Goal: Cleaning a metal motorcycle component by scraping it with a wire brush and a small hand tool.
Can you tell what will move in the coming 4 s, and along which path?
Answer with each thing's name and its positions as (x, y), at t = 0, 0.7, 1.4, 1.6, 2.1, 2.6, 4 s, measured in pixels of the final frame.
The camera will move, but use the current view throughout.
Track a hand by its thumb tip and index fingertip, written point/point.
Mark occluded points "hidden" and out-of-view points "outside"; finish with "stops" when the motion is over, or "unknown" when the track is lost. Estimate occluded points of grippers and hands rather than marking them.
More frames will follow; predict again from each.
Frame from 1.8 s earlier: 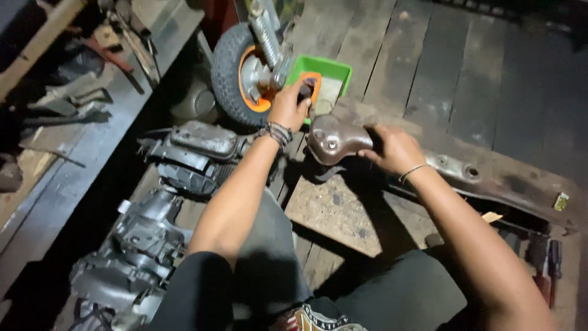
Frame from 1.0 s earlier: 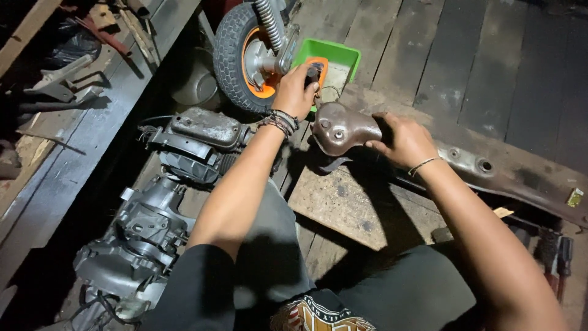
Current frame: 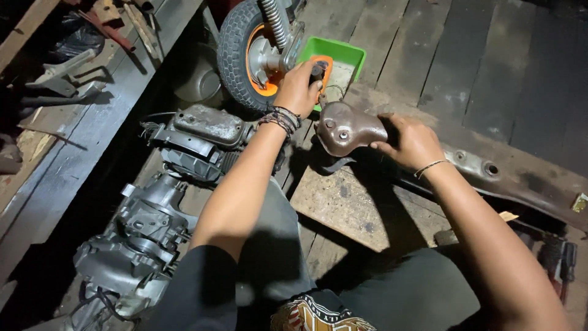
left hand: (318, 81)/(314, 59) (325, 88)/(325, 81) (323, 83)/(321, 67) (320, 82)/(319, 65) (319, 83)/(317, 62) (319, 82)/(318, 63) (321, 84)/(318, 68)

